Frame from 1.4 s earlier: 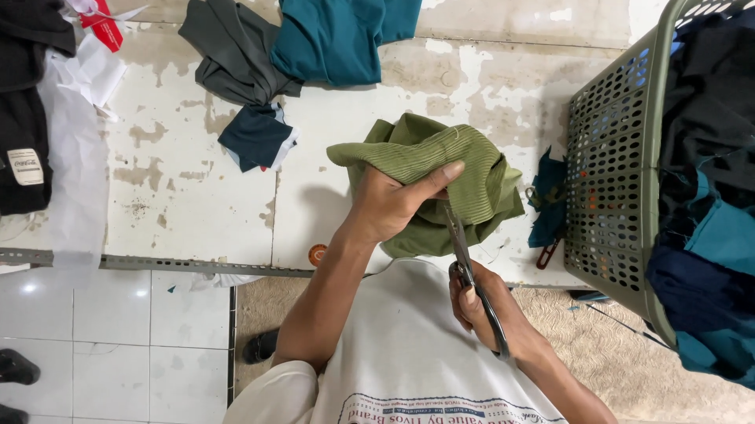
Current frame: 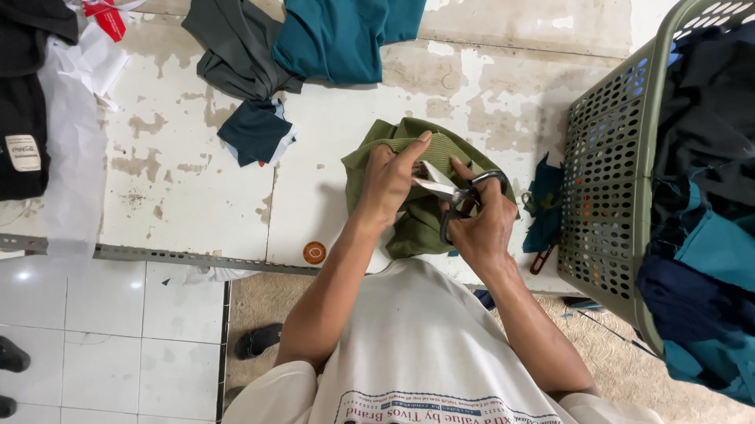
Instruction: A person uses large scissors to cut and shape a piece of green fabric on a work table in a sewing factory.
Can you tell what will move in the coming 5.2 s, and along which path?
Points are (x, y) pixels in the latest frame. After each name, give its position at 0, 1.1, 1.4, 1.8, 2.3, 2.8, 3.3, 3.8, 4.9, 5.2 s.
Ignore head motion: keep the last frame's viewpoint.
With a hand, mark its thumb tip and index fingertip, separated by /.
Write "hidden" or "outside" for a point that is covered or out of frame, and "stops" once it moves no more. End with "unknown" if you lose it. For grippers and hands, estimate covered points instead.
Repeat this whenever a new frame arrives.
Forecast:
large black-handled scissors: (455, 196) (501, 213) (516, 238) (514, 252) (530, 197) (529, 198) (503, 239) (468, 267) (473, 263) (473, 263)
left hand: (423, 140)/(420, 174) (442, 153)/(439, 153) (435, 160)/(434, 156) (434, 171)/(434, 167) (426, 176)/(429, 177) (455, 167)/(443, 185) (451, 175)/(454, 179) (452, 177)/(456, 184) (457, 191)/(467, 197) (459, 190)/(466, 195)
right hand: (448, 191)/(466, 192) (481, 193)/(497, 209) (484, 253)/(488, 250) (498, 264)/(483, 274) (458, 193)/(488, 206) (465, 191)/(491, 205) (488, 241)/(473, 258) (469, 271)/(457, 299) (471, 264)/(466, 299) (471, 264)/(467, 298)

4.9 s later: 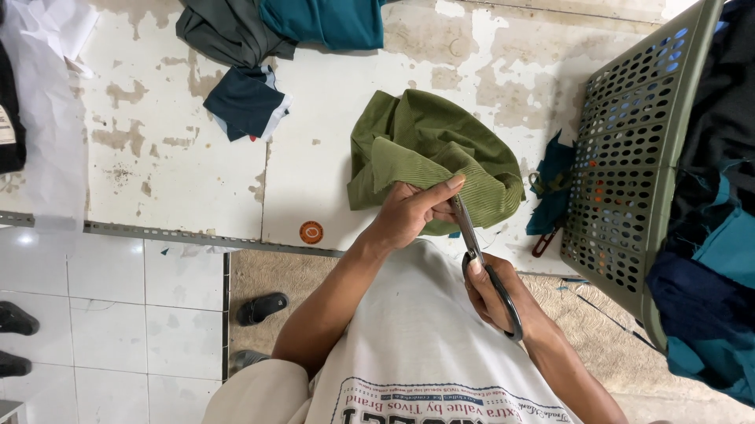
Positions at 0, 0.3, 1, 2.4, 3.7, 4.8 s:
olive green fabric piece: (434, 158) (434, 158) (435, 157) (434, 156) (431, 160) (449, 175)
large black-handled scissors: (477, 257) (477, 257) (477, 256) (477, 253) (507, 204) (597, 117)
left hand: (464, 186)/(475, 192) (466, 185)/(474, 192) (464, 185)/(473, 186) (462, 177)/(465, 191) (451, 163)/(457, 166) (426, 153)/(437, 131)
right hand: (474, 258)/(467, 293) (474, 259)/(468, 292) (470, 259)/(473, 295) (467, 260)/(474, 293) (487, 184)/(501, 204) (513, 131)/(547, 146)

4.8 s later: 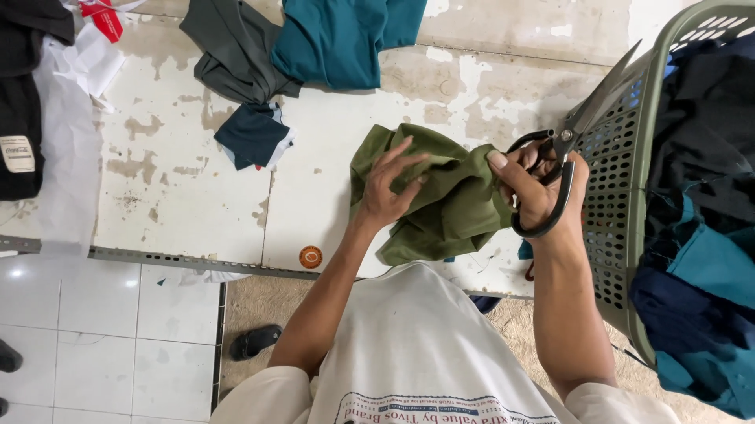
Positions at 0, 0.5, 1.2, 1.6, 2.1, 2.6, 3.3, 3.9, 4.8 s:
olive green fabric piece: (439, 194) (419, 187) (422, 164) (413, 161) (415, 168) (417, 168) (417, 176) (412, 177) (414, 182)
large black-handled scissors: (564, 141) (539, 169) (490, 189) (471, 200) (498, 211) (517, 203) (525, 208) (524, 216) (530, 232)
left hand: (418, 178)/(428, 158) (369, 114)/(360, 142) (435, 77)/(411, 50) (410, 175)/(422, 196) (437, 187)/(417, 171) (452, 210)/(426, 181) (450, 210)/(418, 178) (436, 211)/(409, 179) (439, 219)/(412, 180)
right hand: (493, 154)/(523, 167) (480, 177)/(506, 190) (444, 182)/(453, 206) (430, 192)/(443, 210) (448, 205)/(469, 220) (456, 207)/(486, 215) (462, 213)/(491, 221) (459, 214)/(487, 226) (471, 223)/(492, 235)

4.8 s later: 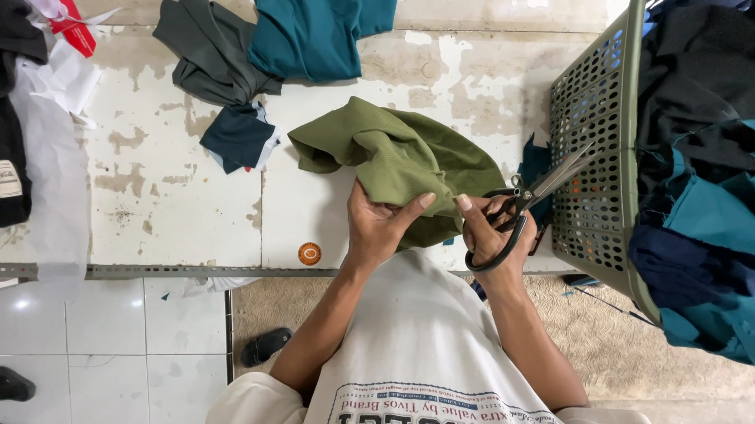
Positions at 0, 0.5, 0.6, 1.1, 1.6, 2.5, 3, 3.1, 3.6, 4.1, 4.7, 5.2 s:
large black-handled scissors: (523, 201) (456, 253) (455, 251) (459, 248) (458, 246) (458, 243) stops
right hand: (463, 199)/(485, 209) (449, 254)/(438, 263) (448, 252)/(438, 263) (453, 246)/(443, 274) (450, 246)/(444, 270) (447, 253)/(447, 274) (458, 250)/(445, 269) (457, 248)/(444, 268) (456, 244)/(440, 270) (453, 242)/(440, 269) (445, 245)/(439, 269) (442, 249)/(442, 271)

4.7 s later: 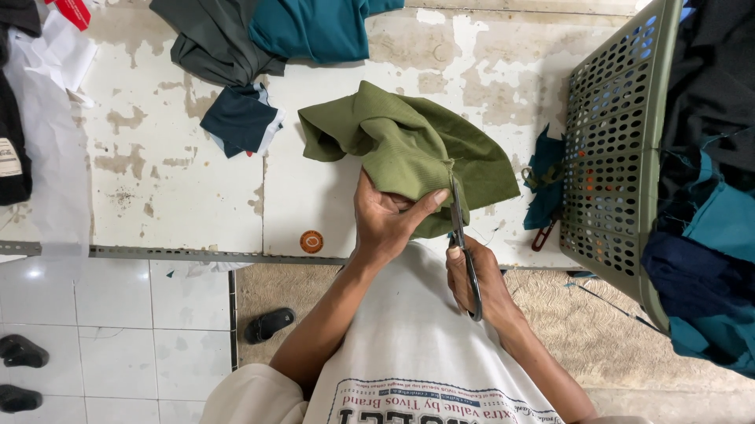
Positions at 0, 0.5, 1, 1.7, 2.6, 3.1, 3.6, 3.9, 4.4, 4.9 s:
left hand: (446, 188)/(404, 155) (446, 189)/(404, 154) (446, 196)/(406, 160) stops

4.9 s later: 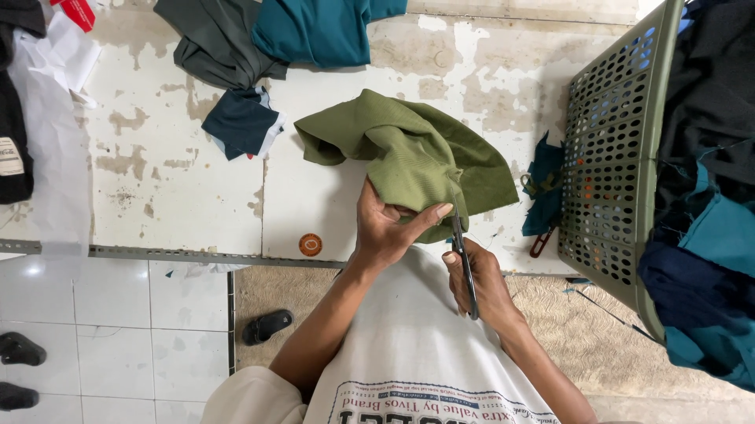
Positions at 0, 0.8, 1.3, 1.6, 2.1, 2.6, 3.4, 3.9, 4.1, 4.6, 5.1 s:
olive green fabric piece: (408, 157) (412, 164) (418, 184) (431, 191) (428, 184) (432, 184) (435, 193) (434, 191) (434, 191) (430, 184) (434, 177)
large black-handled scissors: (460, 245) (522, 155) (510, 122) (528, 111) (528, 141) (539, 156) (560, 150) (567, 150) (546, 151) (545, 154) (558, 156)
left hand: (446, 205)/(410, 166) (444, 225)/(414, 181) (399, 199)/(379, 98) (438, 180)/(408, 190) (428, 126)/(433, 135) (436, 183)/(431, 158) (456, 162)/(429, 144) (450, 157)/(435, 122) (453, 159)/(441, 122) (435, 175)/(429, 158) (431, 191)/(441, 162)
right hand: (445, 253)/(447, 272) (464, 147)/(484, 169) (443, 158)/(477, 163) (457, 148)/(487, 154) (454, 178)/(493, 178) (467, 175)/(503, 180) (482, 160)/(523, 170) (485, 167)/(525, 176) (465, 173)/(507, 175) (469, 175)/(509, 177) (484, 166)/(521, 176)

